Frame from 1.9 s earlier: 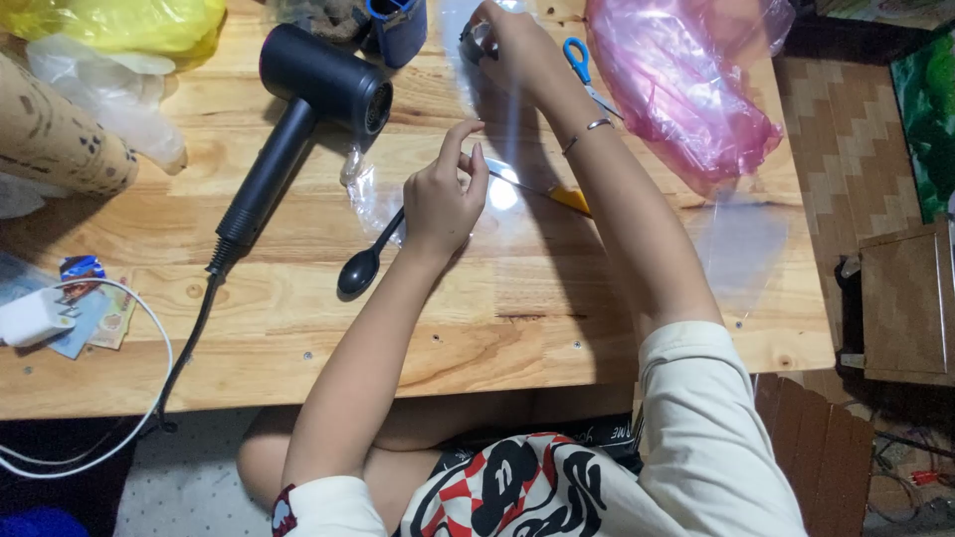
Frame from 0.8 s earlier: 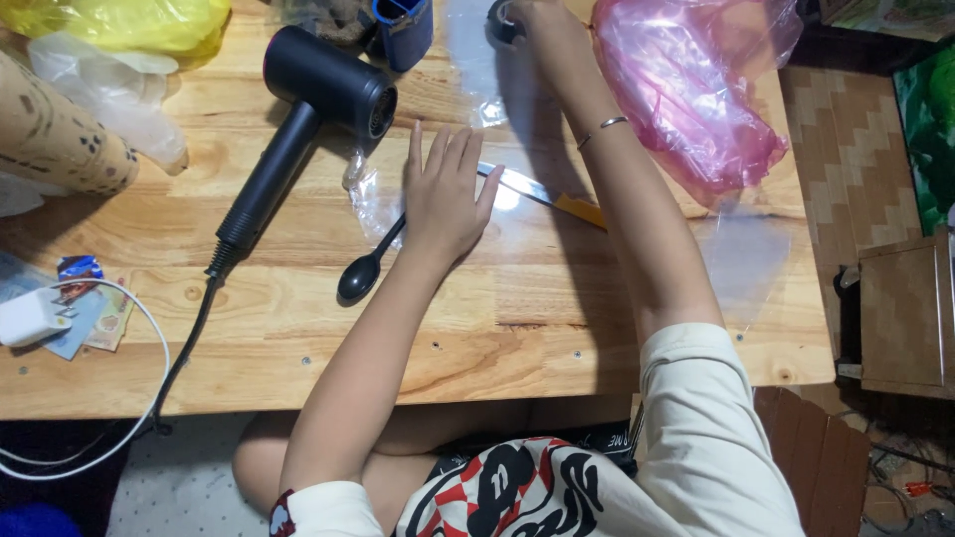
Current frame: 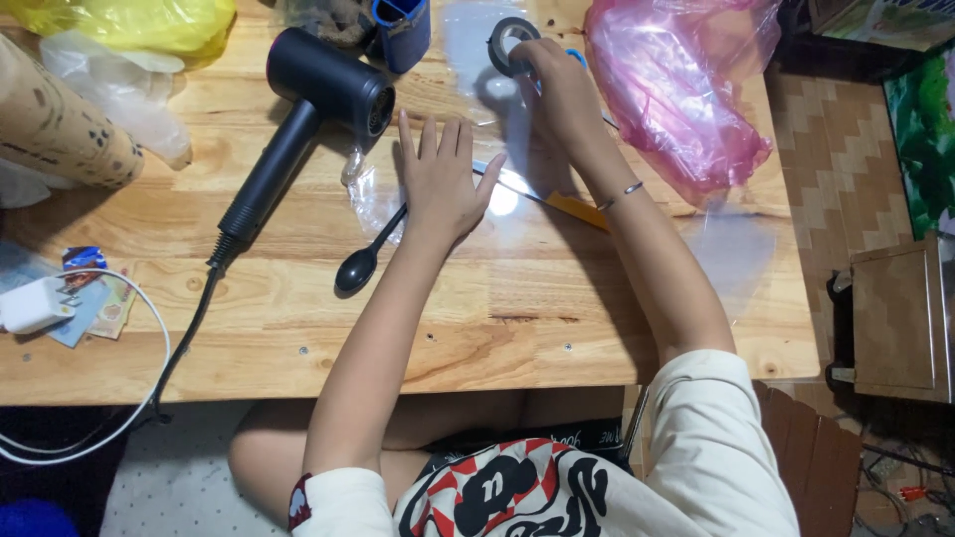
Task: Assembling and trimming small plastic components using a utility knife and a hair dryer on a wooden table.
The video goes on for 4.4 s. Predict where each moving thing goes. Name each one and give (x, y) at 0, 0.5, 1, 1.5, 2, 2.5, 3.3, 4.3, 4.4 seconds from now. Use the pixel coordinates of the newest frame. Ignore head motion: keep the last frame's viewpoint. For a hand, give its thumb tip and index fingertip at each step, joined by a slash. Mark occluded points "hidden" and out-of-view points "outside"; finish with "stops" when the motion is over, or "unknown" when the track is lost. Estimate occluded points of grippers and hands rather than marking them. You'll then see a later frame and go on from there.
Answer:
black tape roll: (513, 46) (555, 39) (571, 40) (566, 41) (572, 21) (557, 14) (524, 55) stops
left hand: (504, 154)/(467, 121) (484, 113)/(482, 74) (487, 99)/(471, 79) (481, 73)/(479, 80) (458, 52)/(461, 53) (520, 78)/(494, 34) (551, 144)/(544, 91) (546, 213)/(565, 190) (540, 211)/(560, 188)
right hand: (525, 77)/(515, 64) (548, 74)/(549, 49) (560, 72)/(562, 50) (555, 74)/(558, 50) (556, 69)/(548, 63) (538, 79)/(531, 46) (579, 42)/(574, 6) (726, 273)/(755, 236) (729, 273)/(740, 248)

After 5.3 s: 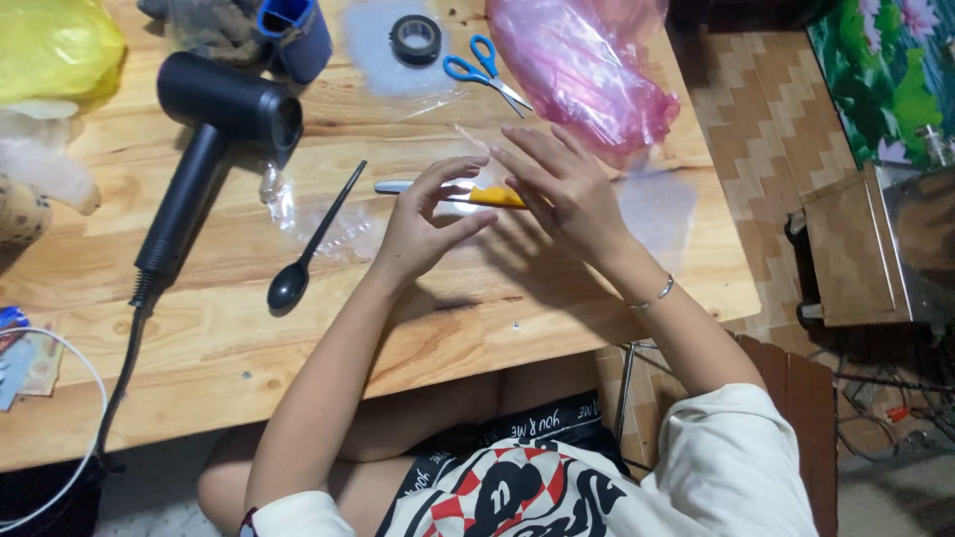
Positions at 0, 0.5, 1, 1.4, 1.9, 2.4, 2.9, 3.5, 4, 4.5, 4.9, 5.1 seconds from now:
small clear plastic bag: (477, 179) (468, 197) (485, 203) (475, 184) (470, 195) (477, 196) (474, 190) (471, 192) (463, 196) stops
left hand: (500, 218)/(483, 163) (463, 175)/(460, 169) (482, 204)/(458, 164) (450, 173)/(412, 117) (430, 167)/(398, 109) (464, 191)/(467, 175) (457, 177)/(454, 153) (457, 173)/(448, 147) stops
right hand: (502, 181)/(491, 152) (511, 168)/(504, 111) (497, 178)/(509, 135) (500, 177)/(521, 121) (511, 174)/(510, 164) (507, 183)/(501, 184) (495, 190)/(492, 193) stops

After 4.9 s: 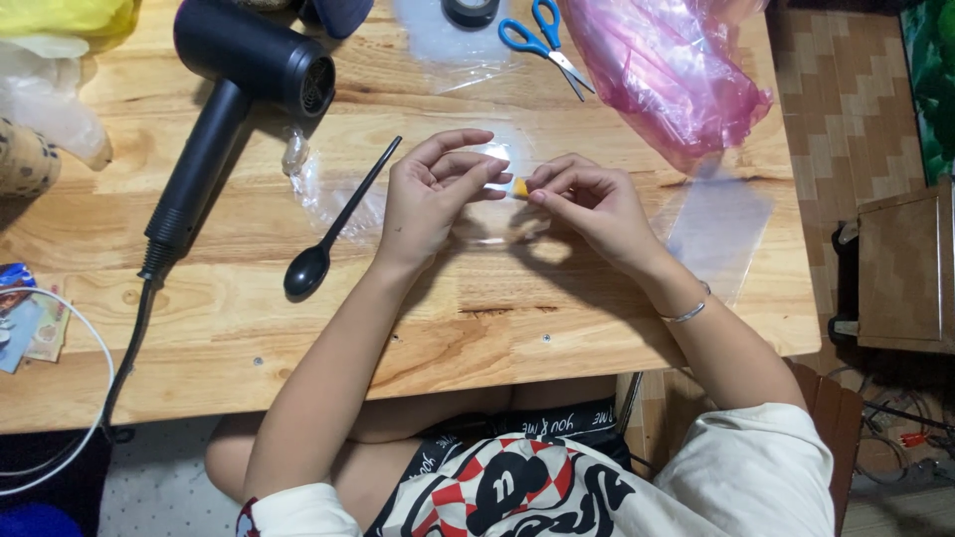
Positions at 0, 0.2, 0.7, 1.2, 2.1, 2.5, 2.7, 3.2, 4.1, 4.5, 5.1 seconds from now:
small clear plastic bag: (504, 194) (505, 193) (512, 208) (514, 214) (517, 218) (520, 220) (519, 222) (518, 207) (510, 199) (520, 237) (519, 238)
left hand: (500, 165)/(492, 135) (499, 167)/(489, 132) (525, 203)/(519, 158) (526, 205)/(522, 161) (525, 211)/(520, 158) (520, 202)/(508, 147) (513, 194)/(500, 139) (500, 179)/(477, 121) (474, 158)/(444, 98) (526, 214)/(514, 151) (524, 214)/(515, 155)
right hand: (534, 194)/(534, 196) (536, 194)/(531, 191) (529, 204)/(535, 195) (526, 212)/(530, 210) (529, 213)/(531, 213) (531, 210)/(533, 211) (536, 206)/(537, 207) (546, 196)/(550, 199) (579, 162)/(573, 164) (530, 226)/(531, 223) (530, 221)/(532, 216)

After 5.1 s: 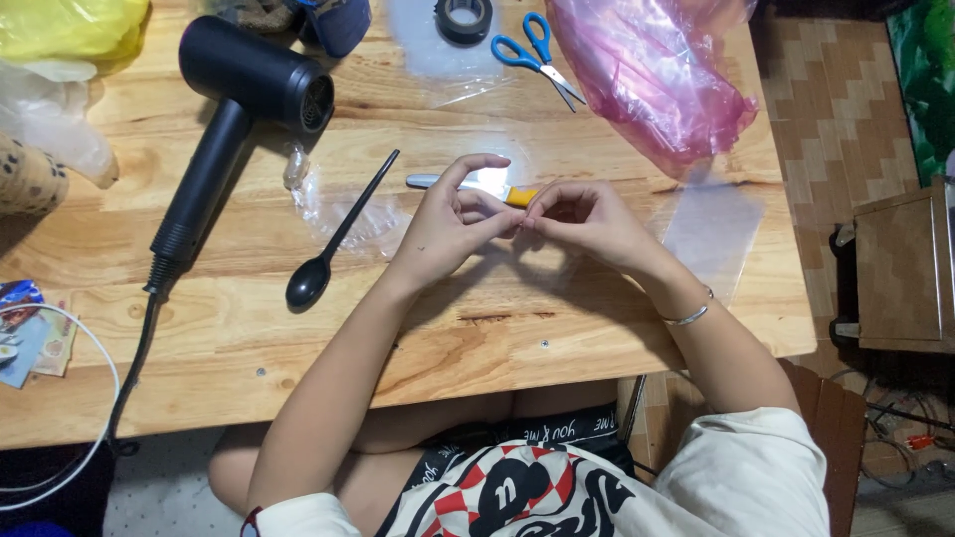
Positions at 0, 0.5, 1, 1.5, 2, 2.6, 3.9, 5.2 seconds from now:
small clear plastic bag: (515, 246) (511, 231) (504, 214) (513, 219) (512, 204) (519, 232) stops
left hand: (518, 223)/(508, 166) (500, 205)/(481, 141) (467, 171)/(440, 115) (507, 193)/(488, 144) (495, 179)/(450, 109) (525, 223)/(527, 211) (496, 190)/(493, 166) (503, 203)/(506, 211)
right hand: (525, 229)/(526, 224) (534, 221)/(535, 219) (552, 197)/(553, 199) (529, 209)/(527, 203) (538, 199)/(541, 198) (523, 220)/(528, 218) (545, 208)/(549, 207) (535, 212)/(539, 212)

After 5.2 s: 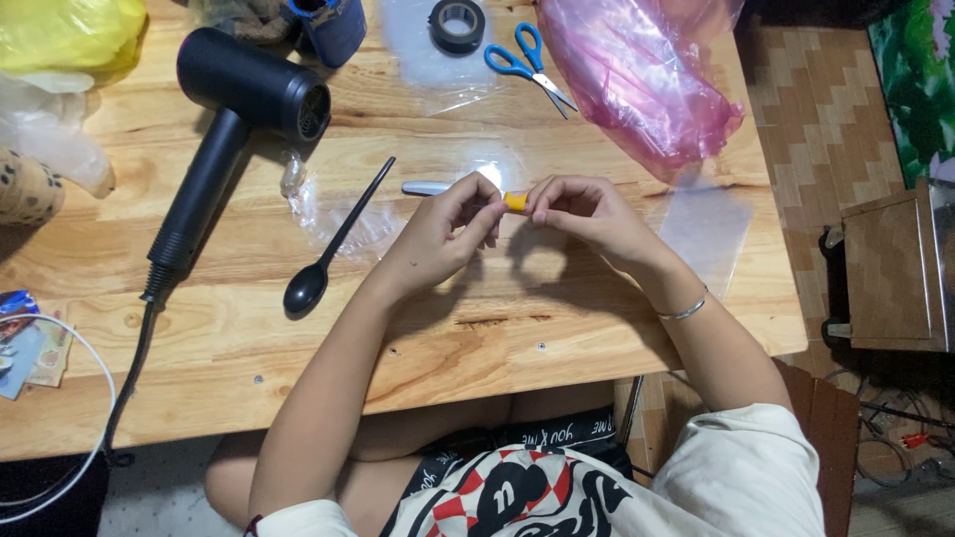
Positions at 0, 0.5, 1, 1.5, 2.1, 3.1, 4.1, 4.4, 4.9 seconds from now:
yellow-handled knife: (497, 198) (497, 198) (497, 198) (497, 198) (494, 198) (518, 165) (480, 344) (557, 286) (585, 282)
small clear plastic bag: (512, 233) (508, 227) (510, 223) (513, 219) (418, 194) (400, 204) (404, 239) (437, 290) (485, 362)
left hand: (498, 208)/(501, 216) (483, 195)/(490, 204) (480, 191)/(485, 203) (484, 177)/(494, 178) (398, 130)/(409, 113) (384, 124)/(396, 109) (441, 297)/(445, 301) (486, 431)/(475, 434) (507, 471)/(502, 458)
right hand: (529, 217)/(533, 217) (544, 202)/(548, 203) (548, 198)/(552, 198) (556, 187)/(558, 188) (537, 221)/(534, 193) (562, 173)/(553, 202) (506, 366)/(541, 354) (520, 336)/(575, 347) (529, 325)/(585, 339)

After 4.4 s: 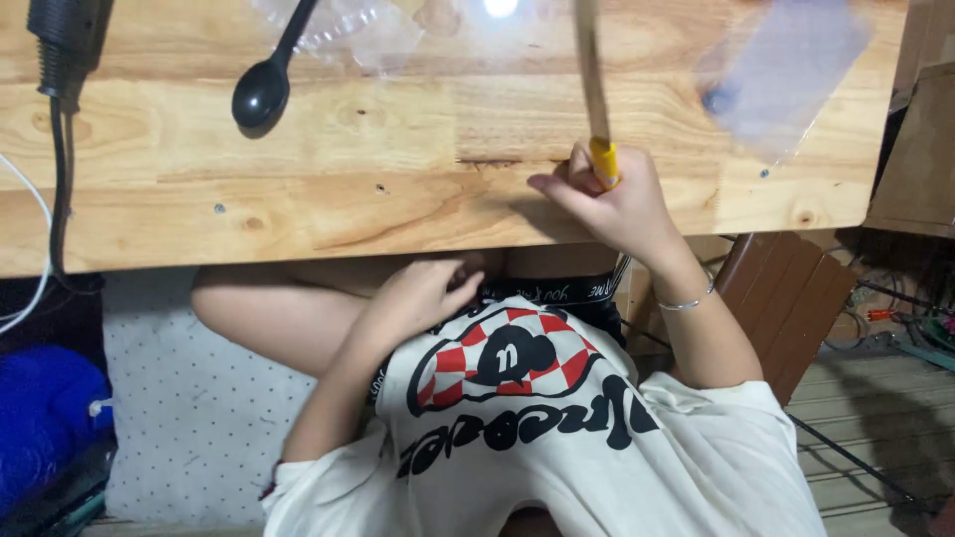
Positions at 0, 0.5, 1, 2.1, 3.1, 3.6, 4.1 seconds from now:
yellow-handled knife: (597, 112) (637, 109) (647, 7) outside outside stops
small clear plastic bag: (433, 109) (488, 210) (525, 279) outside outside outside outside
left hand: (482, 284)/(470, 285) (499, 320)/(495, 308) (510, 295)/(515, 273) outside outside outside outside
right hand: (533, 181)/(599, 199) (547, 168)/(613, 191) (589, 80)/(596, 127) outside outside outside outside

